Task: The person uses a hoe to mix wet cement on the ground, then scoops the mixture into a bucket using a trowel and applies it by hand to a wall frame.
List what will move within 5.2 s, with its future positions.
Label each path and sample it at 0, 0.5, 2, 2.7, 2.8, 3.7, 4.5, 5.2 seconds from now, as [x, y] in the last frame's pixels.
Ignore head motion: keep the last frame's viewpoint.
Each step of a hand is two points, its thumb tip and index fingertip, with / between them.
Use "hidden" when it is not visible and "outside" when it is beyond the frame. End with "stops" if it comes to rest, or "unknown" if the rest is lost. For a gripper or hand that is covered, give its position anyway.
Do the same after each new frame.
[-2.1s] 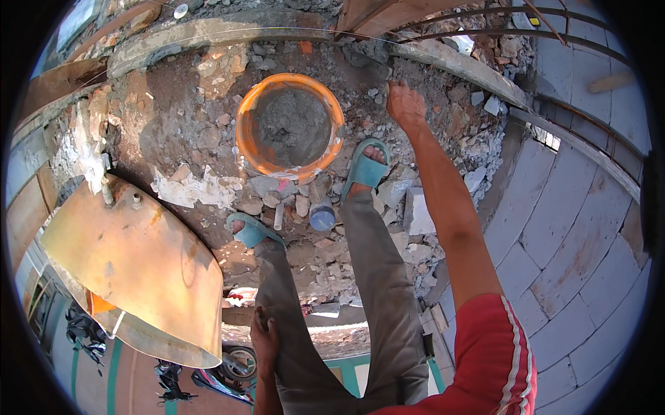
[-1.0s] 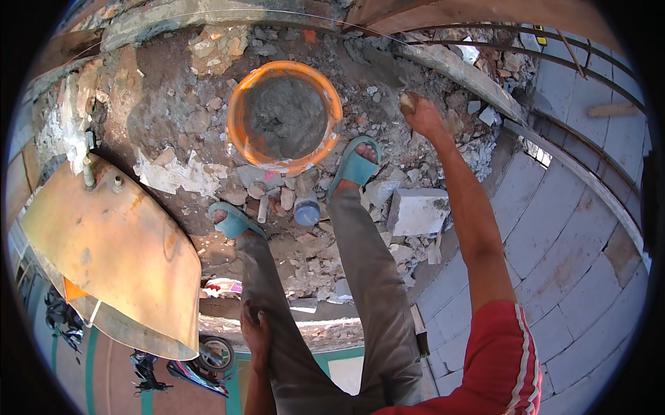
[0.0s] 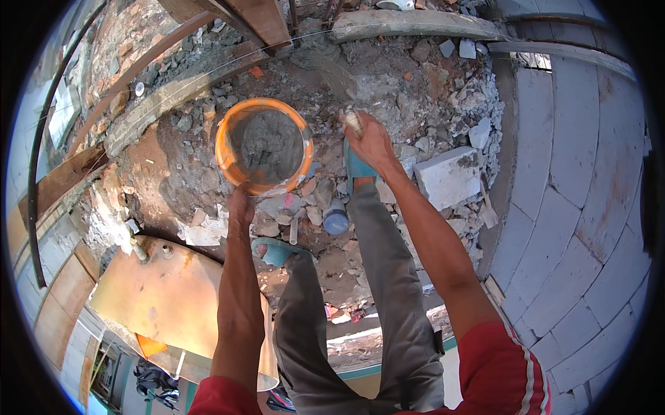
orange mortar bucket: [264, 146] [304, 131] [391, 93] [361, 109] [358, 110] [358, 109] [360, 114] [348, 143]
wooden-handled trowel: [345, 104] [324, 120] [469, 37] [330, 2] [328, 7] [332, 9] outside [352, 141]
left hand: [246, 179]/[245, 170] [274, 171]/[262, 155] [337, 153]/[328, 137] [320, 173]/[311, 162] [321, 174]/[312, 164] [319, 174]/[308, 161] [317, 173]/[309, 158] [299, 181]/[293, 152]
right hand: [348, 127]/[355, 114] [340, 146]/[332, 134] [498, 57]/[495, 63] [354, 8]/[353, 11] [354, 12]/[353, 15] [358, 13]/[357, 16] [383, 8]/[382, 5] [375, 169]/[370, 155]

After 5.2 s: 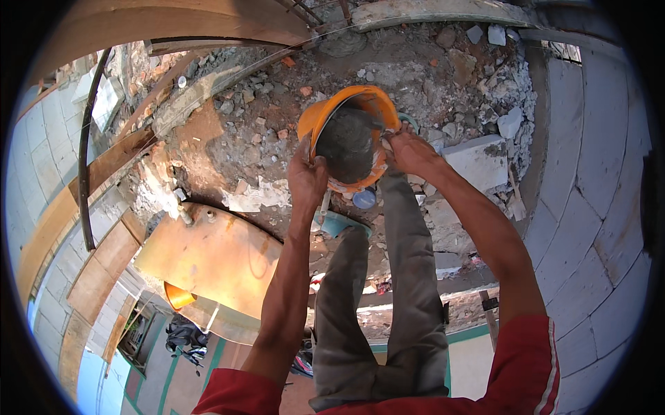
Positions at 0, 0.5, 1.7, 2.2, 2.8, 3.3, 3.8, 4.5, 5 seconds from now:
orange mortar bucket: [348, 137] [336, 173] [322, 184] [325, 189] [331, 187] [334, 186] [327, 185] [327, 160] [331, 155]
wooden-handled trowel: [374, 127] [357, 187] [363, 52] [388, 50] [398, 35] [377, 45] [398, 46] [476, 57] outside
left hand: [321, 162]/[317, 137] [306, 193]/[301, 169] [308, 219]/[300, 207] [314, 225]/[304, 213] [320, 225]/[311, 211] [323, 224]/[314, 211] [320, 220]/[312, 208] [319, 194]/[308, 181] [323, 188]/[312, 177]
right hand: [394, 154]/[390, 140] [373, 203]/[368, 198] [372, 60]/[374, 53] [395, 67]/[390, 53] [408, 48]/[403, 35] [394, 61]/[386, 48] [414, 57]/[407, 44] [483, 101]/[491, 88] outside

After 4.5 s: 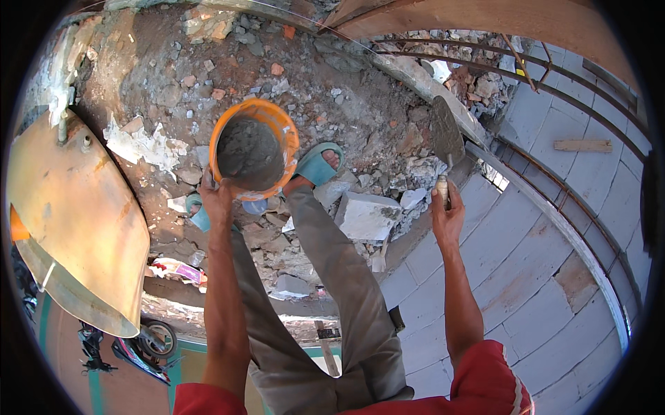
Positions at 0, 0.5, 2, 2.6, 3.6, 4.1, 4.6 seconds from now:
orange mortar bucket: [253, 149] [260, 146] [297, 163] [270, 127] [267, 131] [267, 136] [269, 135]
wooden-handled trowel: [447, 150] [414, 45] [308, 167] [308, 144] stops
pinkish-brown stone chunk: hidden hidden hidden hidden [455, 8] [408, 2] [371, 19]
left hand: [225, 181]/[220, 160] [234, 177]/[226, 158] [255, 179]/[252, 160] [232, 151]/[233, 138] [235, 170]/[223, 153] [238, 174]/[226, 160] [241, 176]/[225, 164]
right hand: [435, 185]/[441, 177] [427, 53]/[426, 41] [326, 186]/[323, 167] [415, 145]/[416, 141] [453, 13]/[454, 3] [410, 6]/outside [374, 18]/[370, 16]

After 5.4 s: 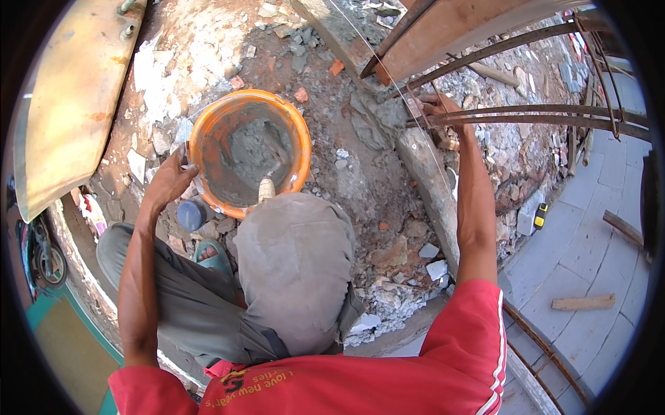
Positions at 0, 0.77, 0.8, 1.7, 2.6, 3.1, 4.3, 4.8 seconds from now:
orange mortar bucket: [249, 153] [246, 154] [248, 154] [251, 151] [251, 149] [279, 159] [236, 186] [233, 178]
pinkish-brown stone chunk: [416, 107] [418, 105] [423, 103] [487, 169] [384, 191] hidden [390, 214] [390, 214]
small reddish brick fragment: [237, 82] [237, 82] [237, 82] [237, 82] [237, 82] [237, 82] [247, 75] [372, 121]
left hand: [195, 168]/[189, 150] [194, 167]/[190, 147] [194, 167]/[190, 147] [197, 167]/[190, 140] [193, 160]/[191, 149] [241, 161]/[225, 122] [200, 216]/[193, 192] [192, 210]/[189, 182]
right hand: [421, 106]/[421, 108] [422, 103]/[422, 95] [422, 102]/[422, 95] [491, 180]/[502, 165] [379, 194]/[388, 183] [308, 204]/[321, 184] [241, 87]/[249, 78] [361, 126]/[372, 124]

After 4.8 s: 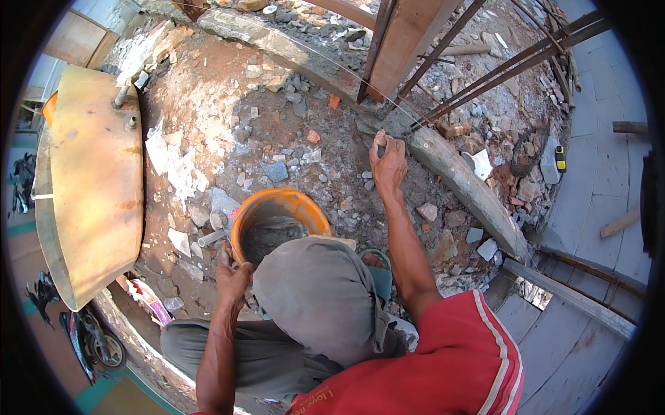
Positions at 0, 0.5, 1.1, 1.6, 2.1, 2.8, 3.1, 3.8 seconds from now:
orange mortar bucket: [279, 228] [278, 229] [280, 228] [276, 218] [290, 199] [292, 204] [290, 202] [286, 198]
wooden-handled trowel: [303, 233] [303, 233] [303, 233] [299, 209] [318, 159] [310, 211] [302, 217] [409, 158]
small reddish brick fragment: [380, 138] [388, 122] [388, 118] [384, 121] [384, 121] [384, 121] [384, 121] hidden
left hand: [249, 266]/[239, 242] [248, 263]/[240, 246] [248, 260]/[241, 245] [243, 244]/[236, 227] [265, 217]/[248, 192] [272, 228]/[260, 197] [265, 226]/[253, 193] [251, 218]/[243, 194]
right hand: [373, 146]/[381, 141] [389, 124]/[390, 123] [387, 124]/[388, 118] [319, 239]/[333, 220] [339, 209]/[339, 184] [324, 226]/[323, 216] [332, 236]/[330, 227] [419, 160]/[408, 170]

